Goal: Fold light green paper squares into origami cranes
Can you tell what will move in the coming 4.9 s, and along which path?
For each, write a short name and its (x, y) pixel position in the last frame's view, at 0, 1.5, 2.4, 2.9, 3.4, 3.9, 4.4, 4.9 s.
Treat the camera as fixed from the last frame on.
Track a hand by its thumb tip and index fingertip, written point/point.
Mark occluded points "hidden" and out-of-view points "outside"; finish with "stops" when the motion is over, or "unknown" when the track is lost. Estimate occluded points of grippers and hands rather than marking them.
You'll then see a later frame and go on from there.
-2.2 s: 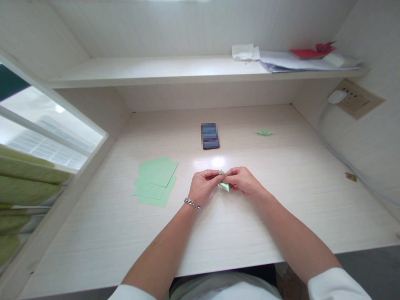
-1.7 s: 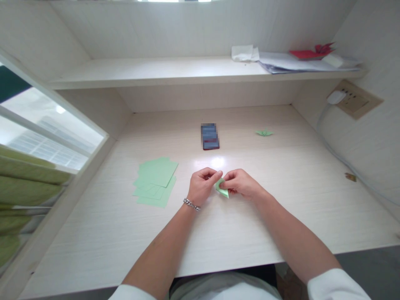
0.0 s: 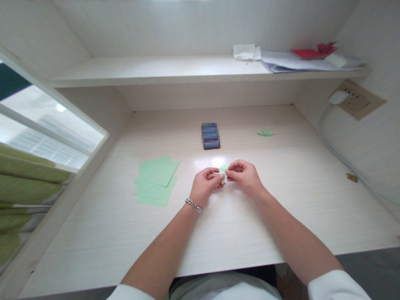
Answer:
left hand: (225, 177)/(222, 173) (226, 176)/(223, 179) (223, 175)/(221, 175) (221, 173)/(220, 170) (221, 175)/(220, 169) (219, 173)/(217, 170) stops
right hand: (226, 172)/(229, 170) (224, 170)/(225, 174) (224, 173)/(225, 176) (225, 170)/(223, 174) (226, 168)/(226, 172) (220, 176)/(224, 178) (225, 174)/(223, 174) (224, 174)/(223, 174)

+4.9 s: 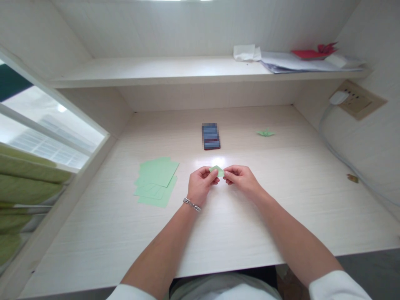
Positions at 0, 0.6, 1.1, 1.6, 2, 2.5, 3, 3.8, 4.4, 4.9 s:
right hand: (224, 174)/(223, 175) (230, 166)/(230, 163) (225, 171)/(223, 169) (226, 169)/(223, 169) (226, 169)/(224, 172) (227, 169)/(227, 171) (224, 173)/(226, 172) (224, 174)/(227, 165) (225, 171)/(223, 170) (226, 170)/(224, 170)

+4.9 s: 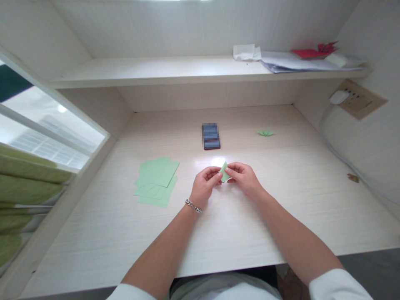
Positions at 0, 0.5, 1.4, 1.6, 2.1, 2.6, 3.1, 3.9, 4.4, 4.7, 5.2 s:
partly folded light green paper: (224, 172) (224, 175) (225, 178) (225, 179) (225, 182) (227, 184) (219, 176) (218, 180) (220, 177) stops
right hand: (226, 170)/(224, 170) (225, 172)/(224, 171) (223, 174)/(223, 174) (223, 175)/(223, 174) (224, 174)/(225, 173) (225, 172)/(225, 176) (221, 177)/(223, 178) (220, 178)/(223, 182) (222, 174)/(225, 181) stops

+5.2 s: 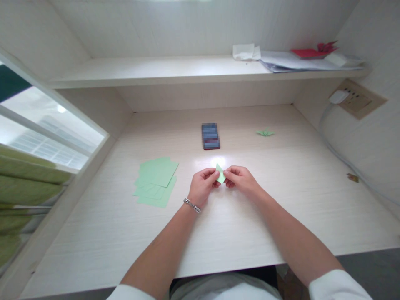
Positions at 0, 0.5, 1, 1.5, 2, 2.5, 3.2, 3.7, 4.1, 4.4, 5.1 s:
left hand: (221, 173)/(221, 173) (225, 177)/(225, 177) (224, 178)/(222, 169) (224, 178)/(222, 167) (225, 181)/(221, 173) (224, 180)/(223, 178) (223, 176)/(215, 171) (224, 177)/(216, 169) (226, 180)/(221, 172) stops
right hand: (223, 172)/(225, 178) (224, 172)/(224, 172) (229, 167)/(226, 170) (229, 167)/(226, 171) (227, 167)/(226, 173) (225, 174)/(224, 175) (222, 178)/(222, 172) (224, 174)/(224, 167) (223, 173)/(224, 171) (225, 171)/(226, 171) (223, 172)/(221, 170)

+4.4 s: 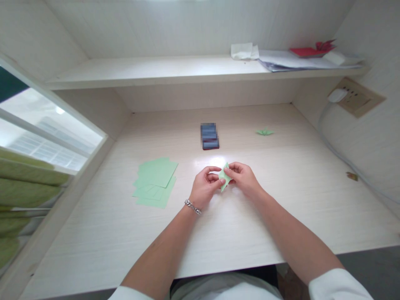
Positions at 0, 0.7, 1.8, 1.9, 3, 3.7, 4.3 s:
partly folded light green paper: (224, 177) (222, 168) (222, 174) (222, 174) (222, 170) (222, 173) (221, 174)
left hand: (226, 181)/(221, 172) (225, 180)/(226, 172) (218, 176)/(219, 174) (218, 175)/(217, 172) (221, 175)/(214, 166) (222, 175)/(218, 168) (222, 176)/(218, 171)

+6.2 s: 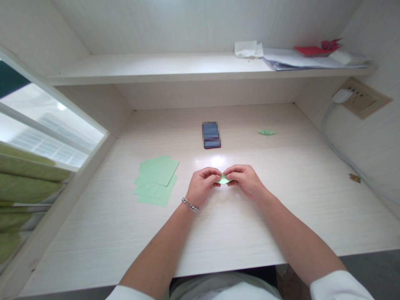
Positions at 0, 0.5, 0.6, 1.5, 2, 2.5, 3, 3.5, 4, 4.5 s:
partly folded light green paper: (223, 179) (224, 179) (223, 179) (224, 180) (223, 178) (224, 179) (223, 181) (224, 178) (224, 177) (220, 168)
left hand: (221, 177)/(222, 176) (223, 178)/(222, 175) (223, 177)/(221, 174) (223, 178)/(217, 172) (220, 173)/(220, 169) (222, 177)/(218, 173) (224, 177)/(215, 172) (222, 176)/(216, 171) (222, 175)/(214, 169) (220, 173)/(217, 169)
right hand: (227, 177)/(224, 174) (225, 177)/(226, 173) (225, 177)/(226, 174) (225, 177)/(224, 174) (225, 175)/(228, 172) (226, 174)/(227, 169) (224, 177)/(226, 171) (228, 174)/(229, 167) (228, 171)/(227, 167) (223, 172)/(219, 168)

